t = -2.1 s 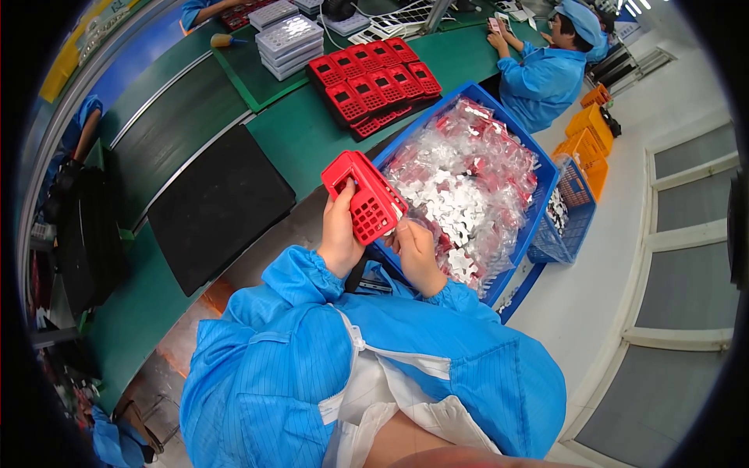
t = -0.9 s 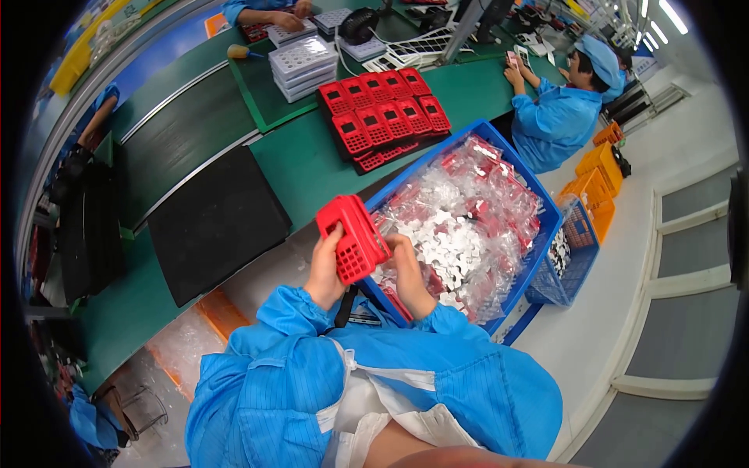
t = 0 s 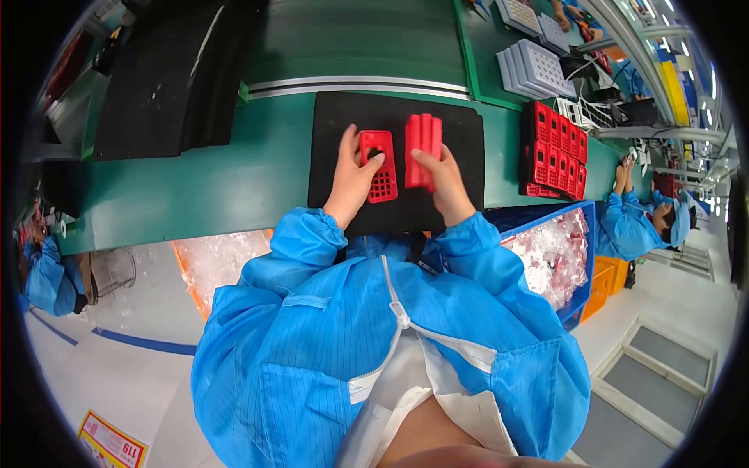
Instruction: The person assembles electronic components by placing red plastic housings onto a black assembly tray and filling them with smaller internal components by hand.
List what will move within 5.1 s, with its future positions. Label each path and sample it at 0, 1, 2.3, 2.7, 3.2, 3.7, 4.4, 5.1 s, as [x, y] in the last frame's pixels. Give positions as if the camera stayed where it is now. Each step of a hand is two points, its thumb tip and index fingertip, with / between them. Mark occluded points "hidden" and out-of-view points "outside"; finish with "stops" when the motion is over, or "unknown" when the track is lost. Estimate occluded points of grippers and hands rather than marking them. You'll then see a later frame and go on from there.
red plastic housing: [378, 165] [365, 164] [364, 161] [338, 144] [330, 130] [349, 129] [347, 136] [347, 136]
red plastic housing: [414, 151] [416, 168] [406, 175] [373, 146] [365, 133] [380, 134] stops
red plastic housing: [426, 151] [475, 165] [446, 151] [407, 132] [403, 129] [412, 132] stops
red plastic housing: [437, 153] [486, 171] [469, 167] [438, 151] [434, 138] [443, 134] stops
left hand: [378, 149]/[358, 126] [428, 188]/[429, 166] [393, 209]/[391, 164] [363, 181]/[361, 143] [352, 169]/[357, 139] [364, 161]/[364, 139] [481, 236]/[488, 222] [476, 240]/[484, 226]
right hand: [415, 151]/[425, 139] [477, 161]/[471, 156] [440, 195]/[460, 153] [416, 179]/[420, 155] [418, 174]/[417, 144] [487, 233]/[496, 226] [475, 297]/[486, 291] [468, 292]/[487, 286]

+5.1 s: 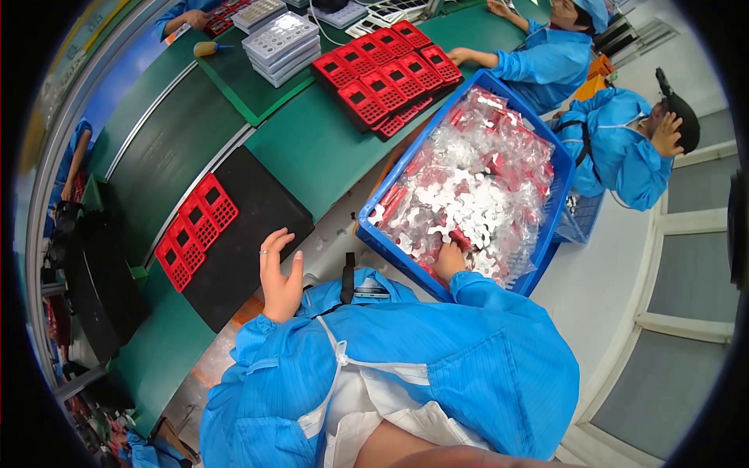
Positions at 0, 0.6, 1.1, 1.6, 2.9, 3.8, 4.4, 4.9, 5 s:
red plastic housing: hidden hidden hidden hidden hidden hidden [450, 250] [453, 214] [454, 218]
clear plastic bag: hidden hidden hidden hidden hidden hidden [452, 247] [456, 211] [459, 214]
left hand: [298, 255]/[293, 239] [280, 269]/[274, 253] [285, 272]/[278, 256] unknown
right hand: [431, 264]/[447, 243] [431, 260]/[448, 241] [434, 262]/[444, 235] [443, 261]/[452, 234] [430, 274]/[433, 245] [421, 268]/[431, 241] [442, 257]/[445, 249] [482, 189]/[469, 189] [489, 194]/[484, 198]

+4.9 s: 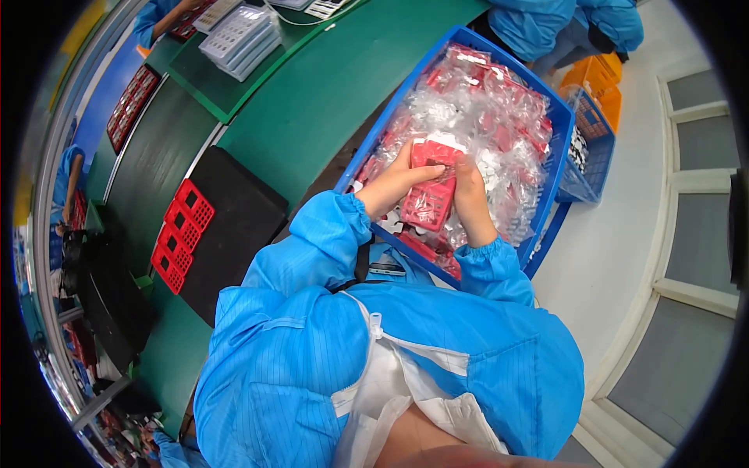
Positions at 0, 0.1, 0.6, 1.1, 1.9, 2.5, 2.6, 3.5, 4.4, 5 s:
red plastic housing: [428, 185] [429, 189] [427, 216] [391, 234] [362, 257] [353, 250] [348, 232] [367, 221] [379, 172] [295, 177]
clear plastic bag: [431, 181] [437, 184] [454, 198] [495, 154] hidden hidden hidden hidden hidden hidden
left hand: [436, 161]/[430, 142] [431, 164]/[440, 163] [423, 192]/[441, 202] [393, 221]/[414, 220] [373, 253]/[388, 230] [359, 248]/[370, 223] [351, 233]/[356, 202] [372, 205]/[372, 182] [365, 165]/[384, 159] [287, 173]/[304, 161]
right hand: [458, 154]/[446, 155] [471, 159]/[467, 164] [466, 153]/[460, 167] [525, 123]/[521, 145] [390, 203]/[397, 215] [441, 180]/[448, 179] [444, 182]/[455, 182] [398, 161]/[403, 163] [416, 205]/[420, 217] [437, 193]/[444, 208]

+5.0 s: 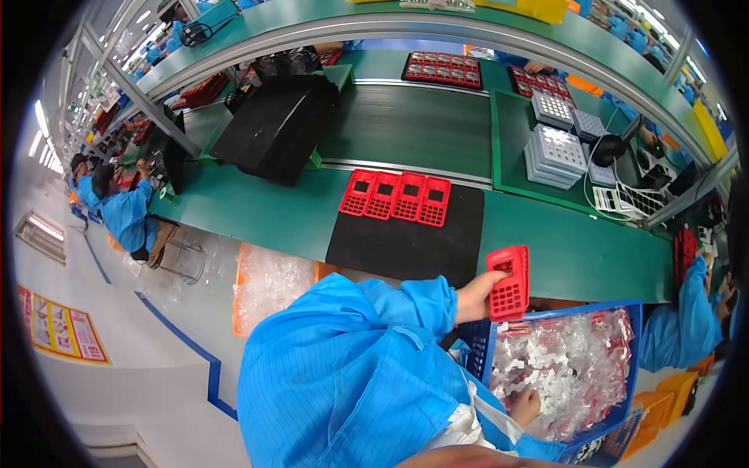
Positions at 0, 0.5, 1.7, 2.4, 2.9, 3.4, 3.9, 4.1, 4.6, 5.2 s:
red plastic housing: hidden [457, 274] [460, 205] [460, 205] [460, 205] [483, 223] [485, 233] [474, 213] stops
red plastic housing: hidden [454, 266] [489, 222] [354, 241] [343, 235] stops
red plastic housing: [508, 283] [423, 268] [341, 216] [318, 251] [320, 251] [326, 252] [324, 249] [315, 243] [384, 245] [385, 232]
red plastic housing: hidden hidden hidden hidden hidden hidden hidden hidden [396, 236] [449, 255]
left hand: [509, 276]/[521, 283] [429, 253]/[442, 244] [342, 206]/[345, 200] [313, 239]/[319, 235] [316, 238]/[322, 234] [324, 242]/[329, 236] [321, 237]/[325, 232] [314, 232]/[317, 226] [381, 220]/[393, 224] [377, 231]/[363, 217]
right hand: [534, 382]/[525, 393] [444, 267]/[445, 256] [484, 239]/[488, 219] [361, 246]/[361, 245] [365, 272]/[352, 252] [473, 248]/[480, 229] [474, 235]/[490, 216] [472, 212]/[487, 202] [405, 242]/[407, 246] [451, 277]/[457, 256]

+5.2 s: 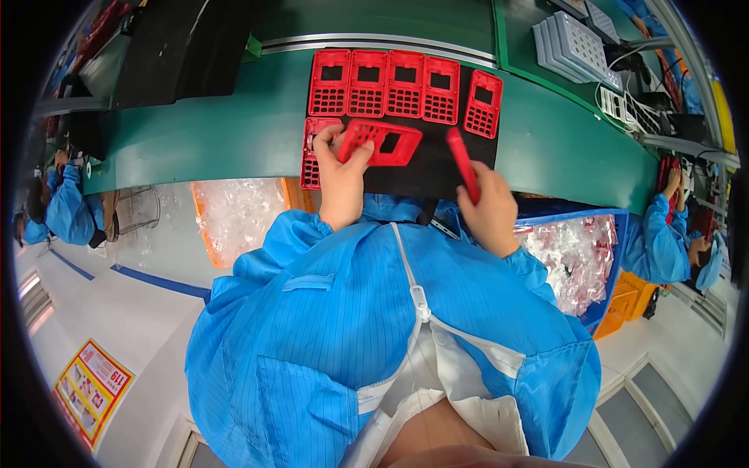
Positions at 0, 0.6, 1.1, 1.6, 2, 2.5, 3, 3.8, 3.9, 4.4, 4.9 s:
red plastic housing: [380, 143] [402, 182] [385, 167] [359, 151] stops
red plastic housing: [463, 165] [446, 173] [425, 169] [398, 147] stops
clear plastic bag: hidden hidden hidden hidden hidden hidden [513, 254] [521, 275] [518, 278] [525, 264] [539, 258]
left hand: [368, 143]/[342, 122] [379, 219]/[389, 180] [378, 209]/[375, 169] [346, 188]/[346, 153] [346, 178]/[356, 141] [425, 209]/[439, 180] [499, 260]/[516, 245] [549, 277]/[545, 258] [547, 278]/[543, 263] [520, 279]/[527, 260] [558, 257]/[554, 242]
right hand: [465, 190]/[474, 166] [448, 215]/[445, 203] [422, 210]/[420, 198] [378, 195]/[383, 170] [418, 169]/[444, 142] [464, 144]/[490, 120] [514, 258]/[524, 247] [563, 274]/[566, 267] [568, 276]/[567, 271] [563, 279]/[564, 276] [556, 276]/[570, 262]

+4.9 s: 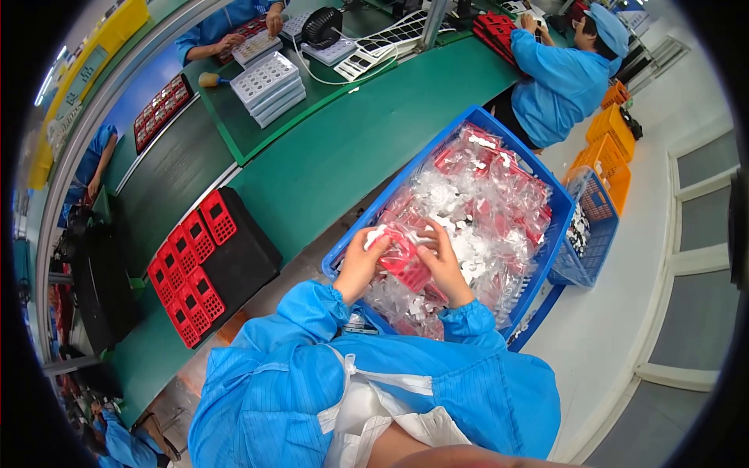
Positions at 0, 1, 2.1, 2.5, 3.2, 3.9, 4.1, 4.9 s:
red plastic housing: [401, 256] [372, 251] [346, 275] [293, 280] [247, 280] stops
red plastic housing: hidden hidden [355, 263] [277, 273] [286, 259] [263, 261] stops
black assembly tray: [215, 264] [215, 264] [215, 264] [215, 264] [215, 264] [235, 269] [230, 270] [336, 167]
clear plastic bag: [401, 253] [403, 281] hidden hidden hidden hidden hidden hidden
left hand: [389, 241]/[385, 231] [348, 238]/[353, 229] [324, 262]/[335, 252] [251, 272]/[262, 256] [228, 292]/[216, 271] [177, 320]/[181, 315] [169, 322]/[176, 315] [272, 186]/[290, 190]
right hand: [412, 255]/[419, 226] [407, 248]/[397, 262] [371, 270]/[363, 249] [262, 297]/[259, 252] [289, 250]/[276, 240] [263, 251]/[261, 230] [268, 231]/[272, 225] [387, 120]/[393, 122]

